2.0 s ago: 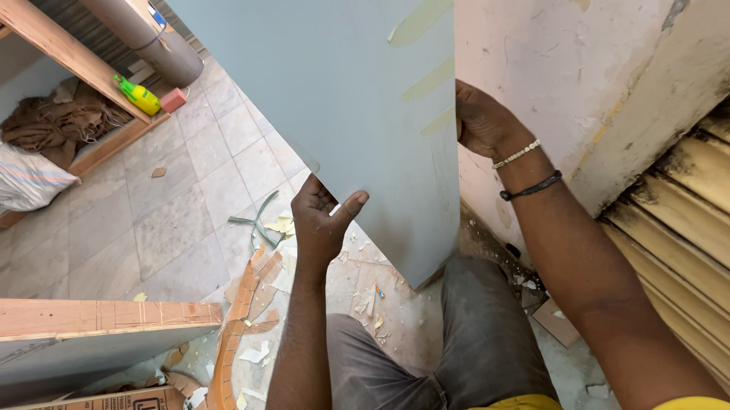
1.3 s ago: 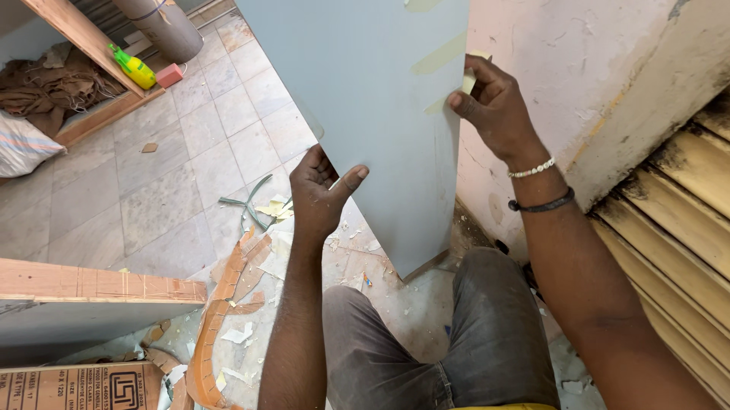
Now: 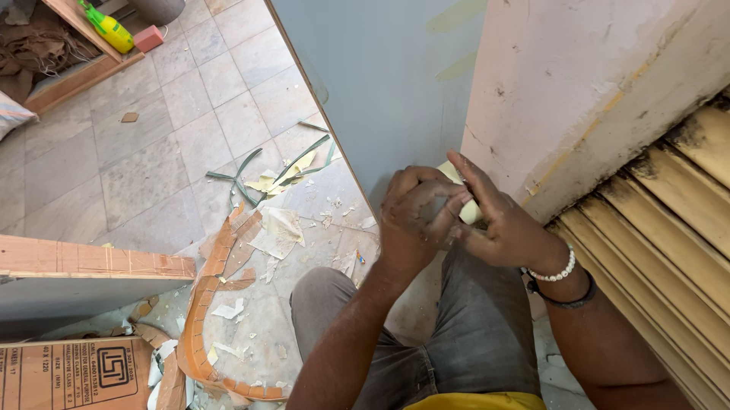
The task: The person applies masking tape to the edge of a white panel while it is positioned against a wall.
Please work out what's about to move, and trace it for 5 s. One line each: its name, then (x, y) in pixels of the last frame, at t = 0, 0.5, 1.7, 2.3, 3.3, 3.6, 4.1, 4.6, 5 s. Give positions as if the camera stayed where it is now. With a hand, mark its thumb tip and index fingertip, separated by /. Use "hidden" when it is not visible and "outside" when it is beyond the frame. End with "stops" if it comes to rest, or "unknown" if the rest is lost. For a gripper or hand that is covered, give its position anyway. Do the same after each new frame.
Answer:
masking tape roll: (460, 191) (485, 174) (494, 123) (483, 117) (486, 113) (481, 112) (483, 117) (481, 100) (472, 101)
masking tape strip: hidden (460, 159) (463, 114) (457, 110) (446, 107) (438, 112) (435, 121) (445, 116) (446, 117)
left hand: (467, 191)/(458, 185) (427, 151)/(421, 146) (434, 136)/(431, 127) (439, 128)/(432, 124) (406, 130)/(379, 133) (362, 161)/(311, 154) (362, 169)/(346, 154) (366, 168)/(352, 154) (373, 172)/(356, 159)
right hand: (460, 233)/(457, 157) (487, 166)/(467, 158) (484, 105)/(486, 109) (481, 97)/(479, 103) (467, 98)/(458, 94) (453, 98)/(443, 102) (436, 116)/(434, 136) (472, 101)/(457, 105) (470, 100)/(457, 112)

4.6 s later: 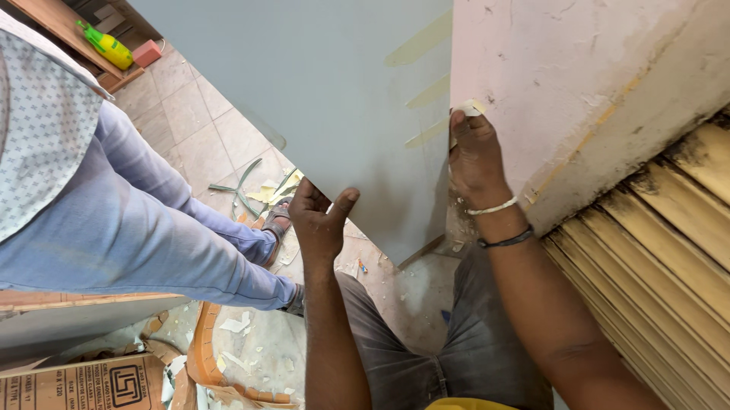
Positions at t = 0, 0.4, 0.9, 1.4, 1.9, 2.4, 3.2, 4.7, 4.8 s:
masking tape roll: (469, 112) (460, 112) (467, 112) (473, 110) (471, 105) (471, 216) (465, 241) (461, 216) (459, 219)
masking tape strip: hidden hidden hidden hidden hidden hidden (435, 235) (476, 176) (476, 180)
left hand: (352, 189)/(338, 174) (359, 192)/(342, 179) (359, 188)/(341, 172) (363, 188)/(345, 169) (363, 186)/(343, 163) (385, 215)/(330, 212) (411, 224)/(407, 223) (449, 212)/(451, 207) (445, 205)/(446, 199)
right hand: (459, 114)/(445, 116) (458, 112)/(445, 124) (441, 100)/(423, 97) (451, 132)/(442, 103) (427, 137)/(425, 107) (459, 232)/(478, 182) (460, 244)/(446, 236) (487, 205)/(455, 191) (465, 194)/(458, 191)

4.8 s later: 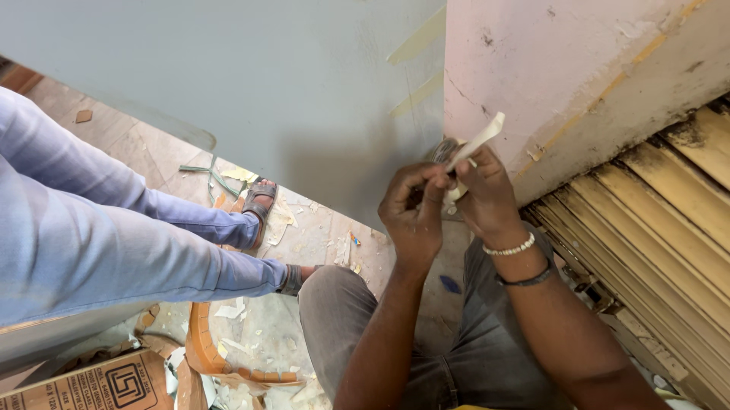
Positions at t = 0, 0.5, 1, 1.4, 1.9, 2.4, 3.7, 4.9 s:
masking tape roll: (455, 188) (454, 145) (457, 141) (478, 151) (480, 148) (448, 129) (457, 95) (455, 72)
masking tape strip: (474, 142) (450, 116) (446, 116) (440, 117) (440, 116) (434, 115) (425, 120) (420, 123)
left hand: (440, 175)/(440, 167) (430, 165)/(411, 137) (429, 169)/(409, 141) (352, 213)/(290, 209) (359, 187)/(330, 175) (359, 186)/(333, 174) (364, 180)/(337, 166) (358, 179)/(335, 165)
right hand: (461, 159)/(452, 155) (433, 126)/(432, 139) (427, 123)/(435, 139) (417, 135)/(456, 110) (400, 144)/(447, 99) (440, 108)/(441, 111) (442, 95)/(425, 93) (431, 95)/(419, 53)

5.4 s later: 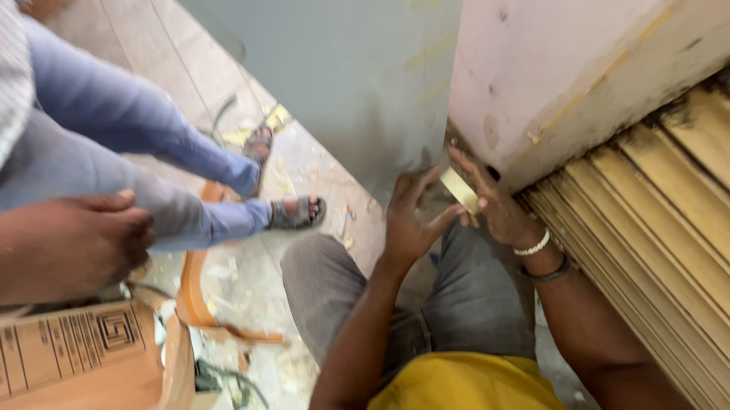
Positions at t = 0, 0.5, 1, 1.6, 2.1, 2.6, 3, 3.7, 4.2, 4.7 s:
masking tape roll: (459, 190) (487, 189) (506, 173) (468, 126) (464, 117) (476, 125) (465, 102) (464, 96) (448, 118) (475, 106)
masking tape strip: hidden (464, 185) (442, 152) (448, 119) (440, 113) (440, 115) (446, 110) (442, 113) (429, 129) (429, 126)
left hand: (457, 211)/(432, 176) (439, 179)/(436, 179) (419, 192)/(415, 189) (422, 139)/(418, 137) (413, 140)/(413, 132) (416, 150)/(407, 136) (470, 169)/(460, 143) (374, 175)/(332, 161) (373, 171)/(354, 159) (370, 167)/(350, 154)
right hand: (486, 202)/(452, 153) (477, 194)/(476, 179) (524, 146)/(514, 139) (453, 113)/(450, 115) (446, 104)/(451, 97) (434, 121)/(470, 91) (429, 134)/(444, 93) (448, 105)/(442, 107) (433, 104)/(432, 100) (457, 85)/(448, 90)

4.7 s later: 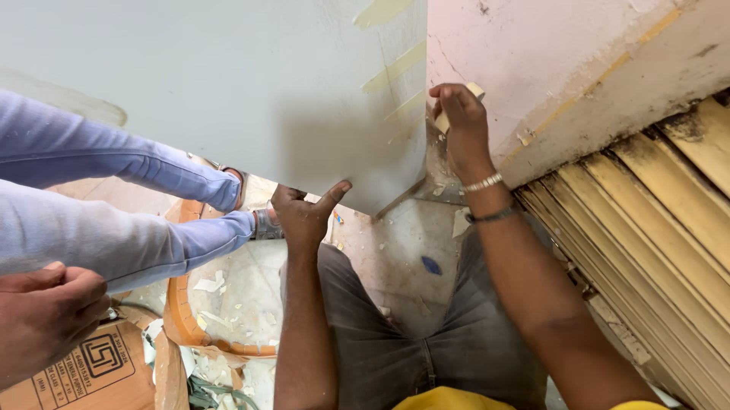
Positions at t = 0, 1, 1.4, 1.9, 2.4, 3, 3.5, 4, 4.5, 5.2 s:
masking tape roll: (459, 106) (468, 180) (439, 179) (443, 207) (454, 194) (486, 189) (449, 176) (438, 158) (437, 155) (430, 156)
masking tape strip: hidden hidden hidden hidden (436, 195) (442, 178) (433, 156) (420, 151) (414, 149) (425, 143)
left hand: (347, 182)/(324, 168) (349, 185)/(323, 169) (333, 216)/(309, 215) (437, 197)/(434, 189) (424, 187)/(421, 187) (409, 194)/(409, 193) (416, 184)/(416, 178) (407, 196)/(391, 174) (416, 210)/(387, 171) (439, 218)/(426, 184)
right hand: (437, 85)/(429, 89) (447, 192)/(476, 134) (433, 206)/(437, 137) (442, 227)/(424, 160) (453, 203)/(442, 173) (465, 179)/(463, 173) (436, 174)/(436, 152) (423, 151)/(427, 146) (416, 147)/(421, 143) (415, 150)/(437, 126)

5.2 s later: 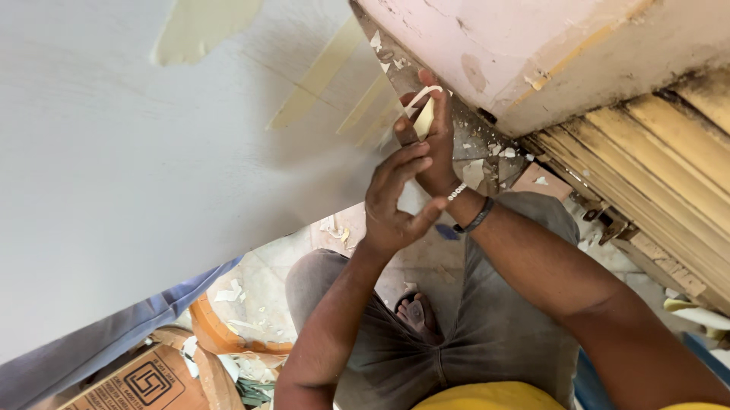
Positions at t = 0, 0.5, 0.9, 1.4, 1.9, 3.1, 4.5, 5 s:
masking tape roll: (422, 118) (430, 115) (429, 118) (429, 122) (435, 62) (462, 139) (489, 129) (449, 135)
masking tape strip: (413, 105) (418, 96) (406, 86) (390, 101) hidden hidden hidden hidden
masking tape strip: hidden hidden hidden hidden hidden hidden (475, 169) (424, 118)
left hand: (446, 201)/(423, 162) (423, 183)/(397, 154) (409, 189)/(391, 158) (416, 164)/(404, 146) (447, 164)/(437, 141) (445, 172)/(433, 144) (444, 178)/(442, 178) (425, 162)/(420, 148)
right hand: (402, 117)/(423, 79) (411, 106)/(408, 107) (409, 102)/(413, 104) (389, 97)/(405, 108) (410, 97)/(410, 97) (458, 148)/(452, 98) (474, 116)/(470, 116) (428, 130)/(421, 103)

